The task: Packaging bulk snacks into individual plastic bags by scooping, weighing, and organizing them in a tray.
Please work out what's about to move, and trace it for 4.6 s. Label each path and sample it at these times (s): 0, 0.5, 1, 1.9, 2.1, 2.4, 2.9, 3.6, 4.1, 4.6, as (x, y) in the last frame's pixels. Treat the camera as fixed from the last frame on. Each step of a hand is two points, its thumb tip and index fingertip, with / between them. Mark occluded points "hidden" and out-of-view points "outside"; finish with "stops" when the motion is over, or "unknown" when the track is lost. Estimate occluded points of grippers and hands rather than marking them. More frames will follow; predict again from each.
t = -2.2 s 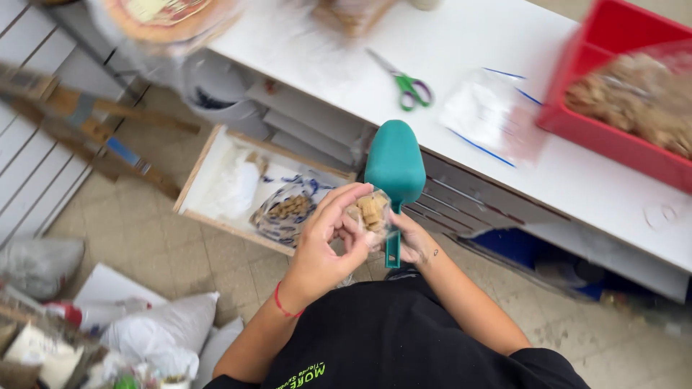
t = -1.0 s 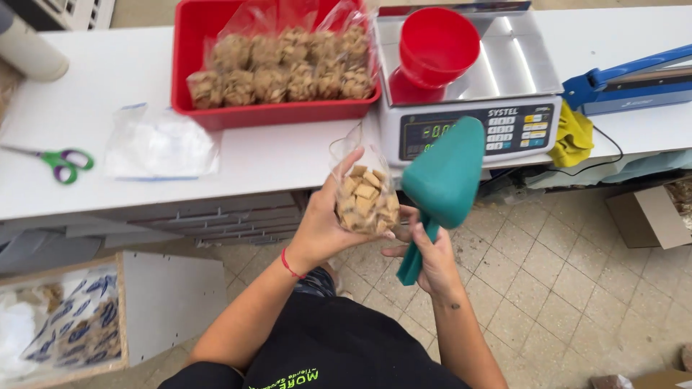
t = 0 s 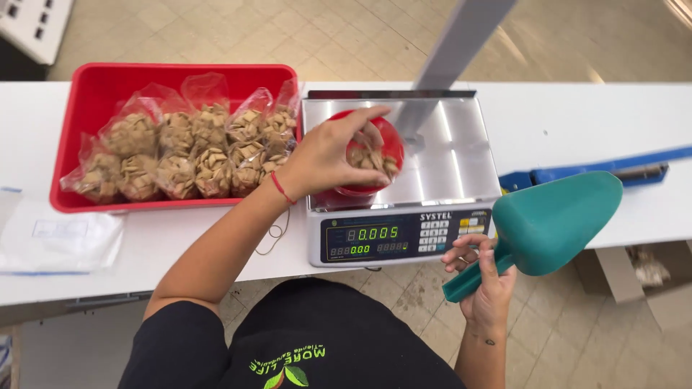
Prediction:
teal plastic scoop: (549, 227) (391, 301) (271, 360) outside outside outside outside outside outside outside
small clear plastic snack bag: (373, 158) (358, 162) stops
left hand: (386, 186)/(391, 110) (303, 302)/(307, 284) (244, 313)/(253, 304) outside outside outside outside outside outside outside
right hand: (486, 248)/(471, 248) (413, 295)/(408, 292) (317, 356)/(311, 339) outside outside (2, 352)/(4, 354) outside/(0, 375) outside outside outside

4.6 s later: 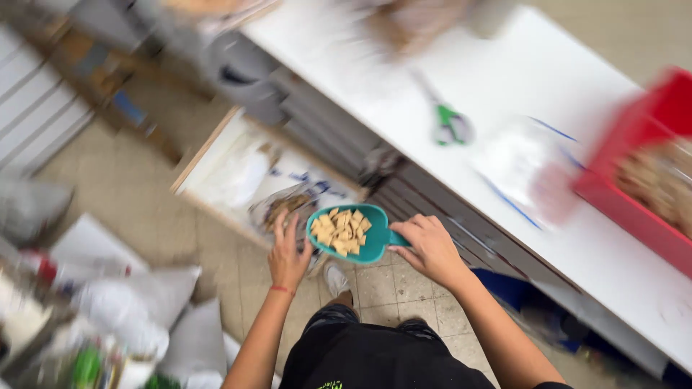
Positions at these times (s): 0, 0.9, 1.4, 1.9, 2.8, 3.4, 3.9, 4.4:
teal plastic scoop: (353, 233) outside outside outside outside outside outside outside
left hand: (309, 244)/(300, 217) outside outside outside outside outside outside (691, 298)/(666, 313)
right hand: (392, 249)/(390, 229) outside outside outside outside outside outside outside

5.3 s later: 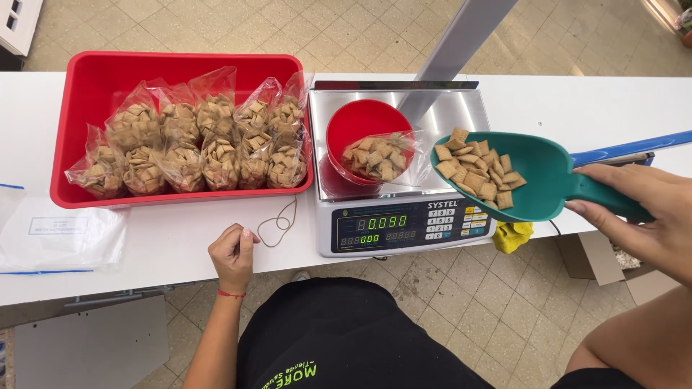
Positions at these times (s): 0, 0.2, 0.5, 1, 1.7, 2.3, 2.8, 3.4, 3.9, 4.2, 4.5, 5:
teal plastic scoop: (515, 177) (537, 179) (512, 240) (396, 247) (243, 259) (219, 232) (214, 227) stops
small clear plastic snack bag: hidden hidden hidden hidden hidden hidden (219, 251) (356, 263) (384, 269) (422, 302) (395, 323) (356, 296)
left hand: (247, 229)/(257, 244) (271, 232)/(282, 230) (331, 250)/(333, 247) (165, 240)/(163, 232) (60, 212)/(33, 205) (63, 212)/(46, 202) (165, 278)/(173, 271) (265, 267)/(238, 231) (310, 276)/(319, 284) (321, 300)/(365, 319) (410, 297)/(416, 281) (383, 291)/(376, 284)
right hand: (574, 214)/(577, 170) (592, 223)/(597, 179) (566, 274)/(566, 237) (437, 266)/(432, 238) (284, 274)/(285, 251) (255, 248)/(257, 229) (244, 295)/(245, 227) (361, 253)/(362, 255) (417, 249)/(415, 266) (430, 290)/(418, 288) (418, 297)/(398, 286) (416, 266)/(416, 281)

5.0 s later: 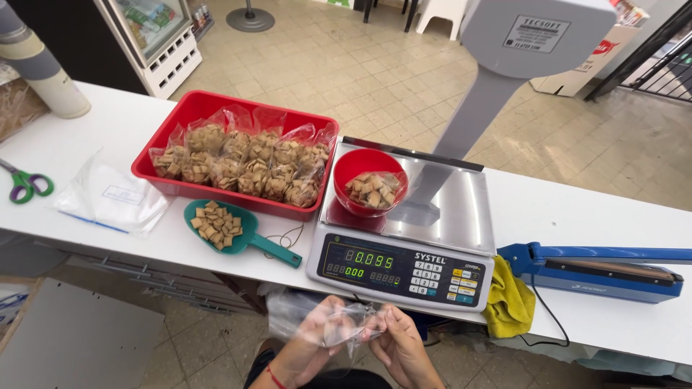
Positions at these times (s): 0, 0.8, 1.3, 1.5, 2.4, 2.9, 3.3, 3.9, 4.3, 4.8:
teal plastic scoop: (227, 228) (227, 228) (227, 228) (227, 228) (375, 257) (445, 235) (433, 203) (428, 187) (431, 191) (447, 207)
small clear plastic snack bag: (374, 190) (374, 190) (374, 190) (374, 190) (374, 190) (364, 203) (367, 202) (371, 204) (368, 203) (347, 183)
small clear plastic snack bag: (319, 321) (372, 375) (361, 358) (284, 325) (311, 198) (325, 128) (314, 137) hidden hidden hidden
left hand: (344, 319)/(342, 316) (359, 323)/(354, 340) (344, 323)/(341, 338) (277, 306)/(278, 316) (289, 208)/(303, 199) (369, 176)/(363, 187) (366, 179)/(360, 187) (369, 176)/(369, 188) (374, 182)/(368, 189) (325, 155)/(349, 163)
right hand: (385, 311)/(383, 328) (392, 335)/(379, 358) (386, 343)/(374, 359) (292, 274)/(290, 261) (425, 309)/(430, 267) (505, 291)/(519, 254) (488, 236)/(503, 211) (480, 215)/(497, 191) (479, 214)/(496, 191) (496, 243)/(505, 217)

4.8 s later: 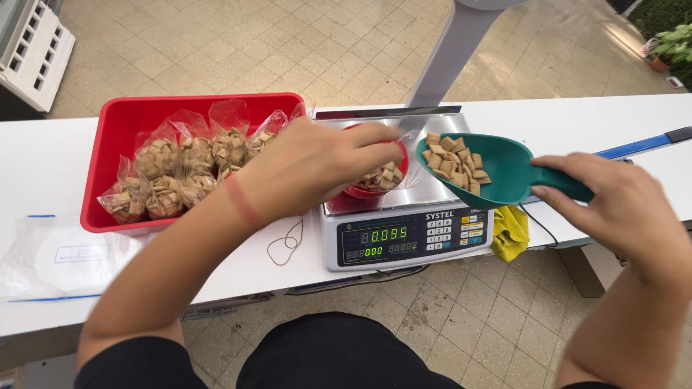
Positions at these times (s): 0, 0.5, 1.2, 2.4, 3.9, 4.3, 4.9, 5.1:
teal plastic scoop: (484, 171) (523, 183) (547, 205) (427, 243) (229, 250) (200, 248) (184, 247) (184, 247)
small clear plastic snack bag: (379, 175) (393, 169) (407, 178) (149, 74) (121, 156) stops
small clear plastic snack bag: hidden (292, 232) hidden hidden (163, 277) (189, 281) (196, 313) (178, 324)
left hand: (353, 153)/(385, 156) (307, 221)/(306, 200) (346, 177)/(403, 146) (143, 17)/(146, 23) (155, 295)/(158, 303) (185, 299)/(187, 303) (175, 305)/(179, 305) (170, 299)/(172, 306)
right hand: (537, 193)/(536, 164) (569, 211)/(570, 181) (579, 234)/(584, 210) (466, 275)/(469, 236) (273, 268)/(275, 244) (250, 262)/(240, 241) (220, 293)/(218, 309) (204, 329)/(204, 330)

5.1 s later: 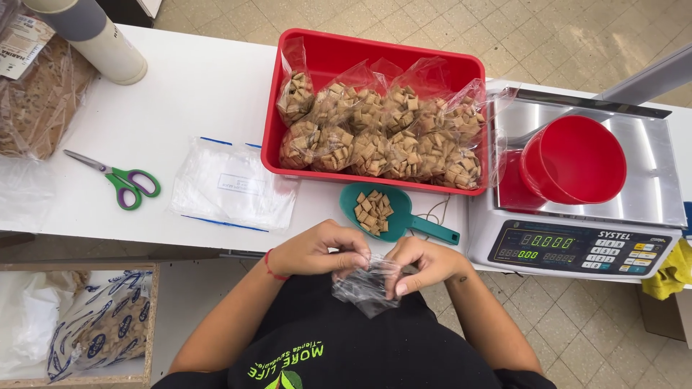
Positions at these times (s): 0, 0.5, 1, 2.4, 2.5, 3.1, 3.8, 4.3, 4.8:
teal plastic scoop: (382, 212) (379, 214) (405, 225) (387, 215) (395, 212) (248, 292) (103, 290) (131, 284) (137, 299)
small clear plastic snack bag: (368, 285) (322, 225) (329, 221) (343, 216) (337, 222) (214, 374) (115, 377) (106, 371) (101, 375)
left hand: (367, 261)/(365, 268) (310, 247)/(309, 251) (313, 241)/(316, 246) (327, 242)/(331, 251) (329, 249)/(327, 256) outside outside outside outside
right hand: (391, 297)/(384, 296) (411, 234)/(413, 213) (459, 248)/(452, 217) (465, 223)/(427, 192) (485, 224)/(443, 192) (301, 285)/(279, 262) (123, 282)/(119, 281) (151, 270)/(143, 274) (160, 289)/(151, 282)

